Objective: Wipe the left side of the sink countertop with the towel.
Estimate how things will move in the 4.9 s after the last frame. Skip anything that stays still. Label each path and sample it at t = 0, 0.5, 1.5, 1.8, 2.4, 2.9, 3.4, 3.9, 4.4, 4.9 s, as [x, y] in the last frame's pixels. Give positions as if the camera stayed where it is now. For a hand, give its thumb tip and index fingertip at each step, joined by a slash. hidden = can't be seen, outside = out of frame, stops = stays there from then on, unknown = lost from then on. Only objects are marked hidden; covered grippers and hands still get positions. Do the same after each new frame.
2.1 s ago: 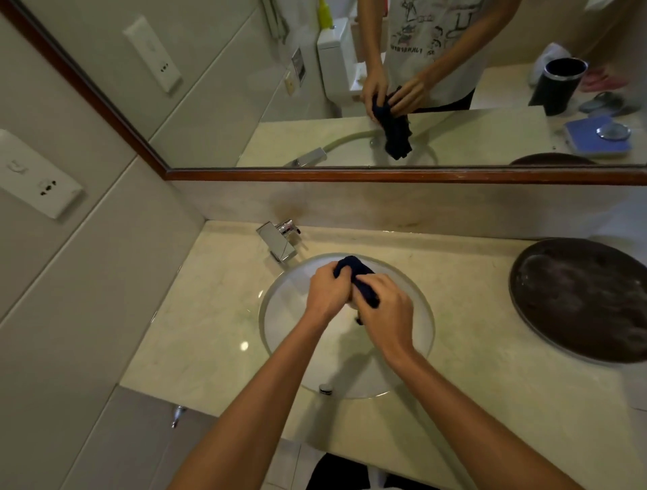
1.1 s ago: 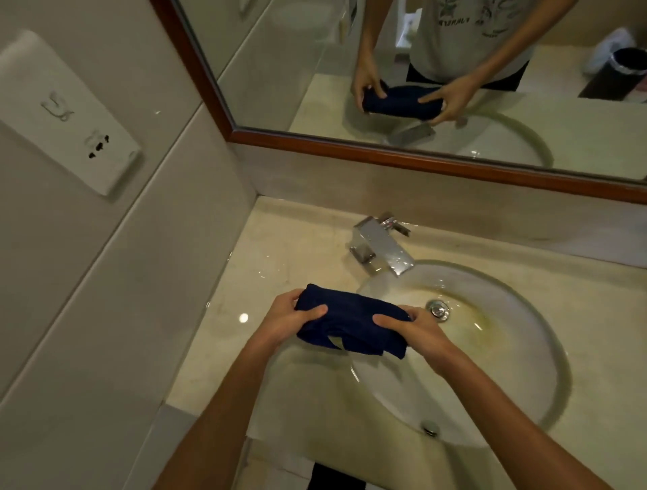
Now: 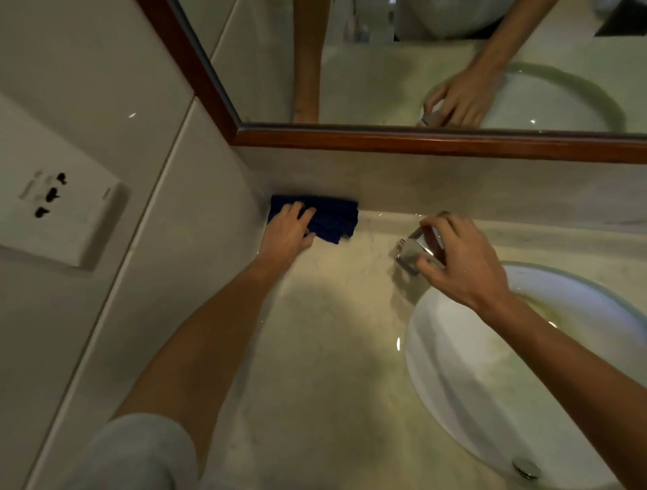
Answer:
dark blue towel: [318, 216] [307, 240] [299, 280] [285, 327] [252, 401] [338, 406] [467, 373] [328, 459] [520, 422] [312, 342]
left hand: [305, 240]/[306, 215] [299, 250]/[295, 234] [284, 293]/[282, 273] [274, 346]/[263, 327] [257, 419]/[230, 405] [346, 424]/[330, 415] [462, 386]/[453, 381] [333, 474]/[316, 465] [528, 437]/[503, 424] [308, 360]/[302, 357]
right hand: [414, 255]/[424, 228] [417, 254]/[426, 223] [421, 253]/[430, 224] [423, 255]/[430, 226] [423, 254]/[430, 227] [425, 256]/[431, 228] stops

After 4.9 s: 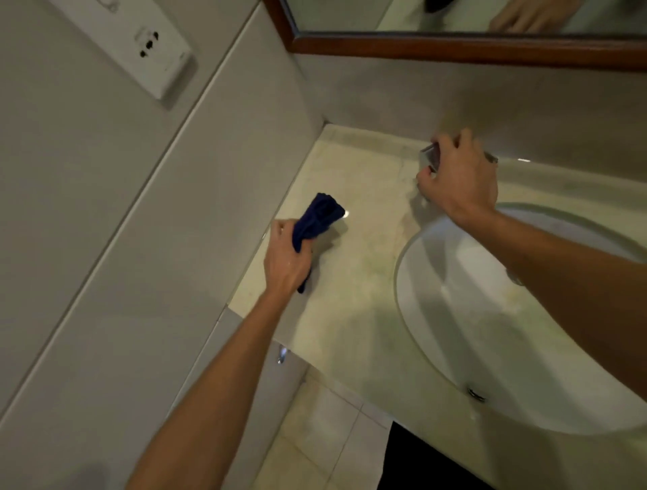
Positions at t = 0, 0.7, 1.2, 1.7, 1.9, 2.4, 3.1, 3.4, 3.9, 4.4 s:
dark blue towel: [313, 224] [392, 151] [430, 239] [308, 191] [301, 212] [442, 269] [281, 278] [394, 288] [385, 307] [328, 221]
left hand: [306, 236]/[303, 233] [387, 161]/[389, 145] [432, 247]/[426, 225] [304, 195]/[300, 189] [297, 218]/[292, 215] [438, 273]/[433, 277] [286, 285]/[280, 284] [400, 296]/[388, 291] [375, 291]/[383, 290] [342, 235]/[321, 230]

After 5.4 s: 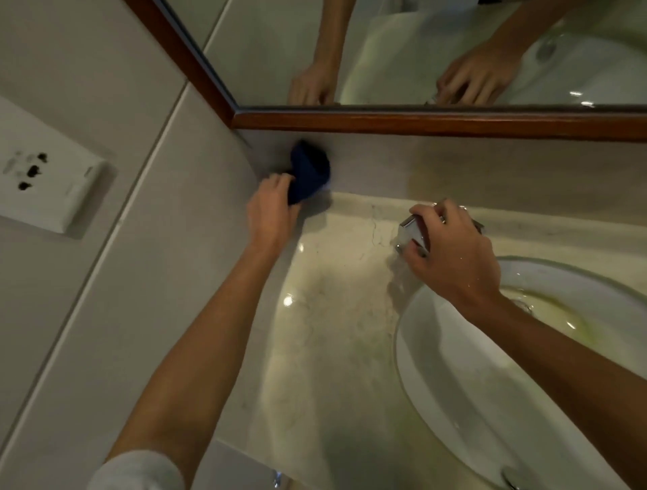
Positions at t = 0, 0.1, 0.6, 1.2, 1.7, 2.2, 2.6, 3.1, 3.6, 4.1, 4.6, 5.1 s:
dark blue towel: [307, 172] [319, 204] [337, 204] [320, 202] [306, 237] [255, 362] [289, 411] [541, 455] [241, 329] [328, 330] [454, 386] [319, 211]
left hand: [294, 204]/[287, 186] [301, 220]/[300, 199] [326, 217]/[316, 198] [301, 211]/[299, 189] [290, 255]/[284, 236] [242, 392]/[231, 374] [304, 417]/[278, 413] [532, 456]/[505, 448] [246, 335]/[233, 337] [353, 332]/[335, 330] [435, 356]/[434, 353] [327, 222]/[313, 209]

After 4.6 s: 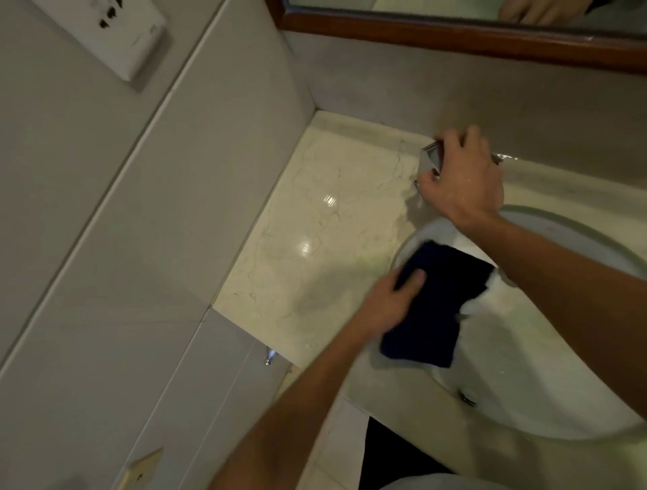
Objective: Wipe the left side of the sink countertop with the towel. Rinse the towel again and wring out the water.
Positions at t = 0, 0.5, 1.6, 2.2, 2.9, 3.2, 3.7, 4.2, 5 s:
dark blue towel: [435, 301] [348, 137] [367, 148] [393, 252] [447, 247] [463, 230] [467, 241] [456, 237] [475, 260]
left hand: [424, 271]/[424, 275] [354, 148]/[343, 135] [375, 170]/[371, 150] [411, 279]/[404, 256] [465, 258]/[444, 243] [475, 236]/[468, 229] [477, 247]/[464, 232] [478, 247]/[457, 231] [495, 266]/[449, 233]
right hand: [429, 171]/[444, 142] [430, 172]/[443, 143] [431, 173]/[443, 143] [431, 171]/[443, 143] [499, 137]/[498, 122] [490, 166]/[491, 149] [523, 208]/[507, 214] [490, 208]/[467, 226] [459, 252]/[467, 225]

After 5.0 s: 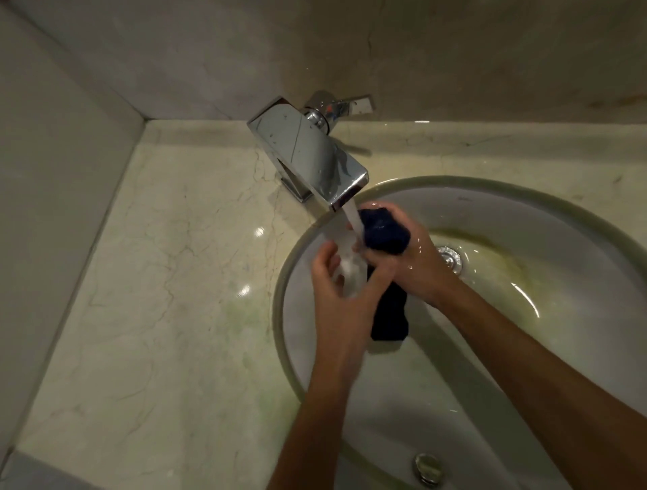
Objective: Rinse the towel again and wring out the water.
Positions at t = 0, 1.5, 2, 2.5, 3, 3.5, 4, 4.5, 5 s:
dark blue towel: [385, 263] [364, 255] [367, 260] [438, 300] [438, 326] [428, 310] [459, 338] [421, 308] [467, 304]
left hand: [401, 267]/[340, 236] [366, 224]/[352, 225] [366, 228]/[356, 231] [398, 235]/[404, 223] [417, 226]/[427, 225] [429, 255]/[431, 258] [444, 257]/[439, 255] [427, 236]/[430, 251] [405, 230]/[428, 212]
right hand: [362, 257]/[363, 220] [399, 216]/[389, 202] [366, 126]/[363, 98] [398, 244]/[374, 276] [433, 336]/[396, 333] [408, 333]/[419, 334] [452, 382]/[405, 368] [398, 334]/[418, 338] [494, 288]/[404, 318]

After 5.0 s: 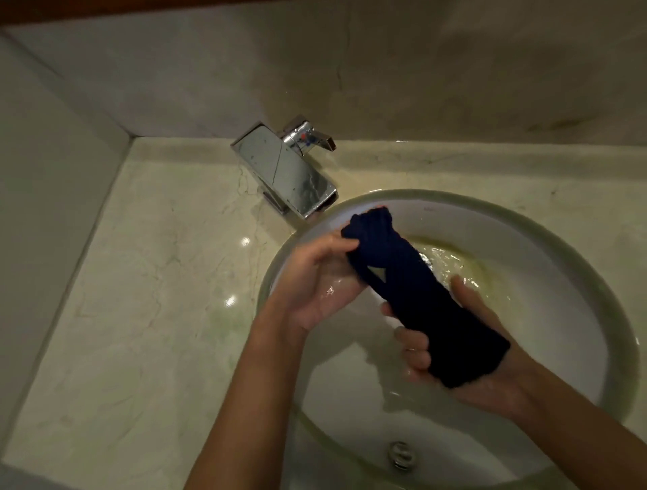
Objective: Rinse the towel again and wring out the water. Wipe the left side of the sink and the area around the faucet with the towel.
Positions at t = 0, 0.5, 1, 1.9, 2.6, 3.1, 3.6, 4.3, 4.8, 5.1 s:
dark blue towel: [423, 301] [401, 310] [400, 315] [436, 264] [609, 250] outside outside [466, 342] [185, 327] [80, 205]
left hand: [369, 239]/[392, 222] [407, 231]/[420, 225] [407, 269]/[398, 279] [391, 226]/[381, 253] [618, 244]/[594, 218] outside/[643, 244] outside [365, 281]/[368, 285] [120, 275]/[132, 268] [32, 135]/[40, 135]
right hand: [441, 287]/[371, 316] [410, 331]/[369, 333] [372, 328]/[393, 348] [453, 287]/[484, 272] [564, 357]/[575, 246] outside outside [565, 250]/[506, 241] [218, 299]/[234, 280] [79, 154]/[146, 143]

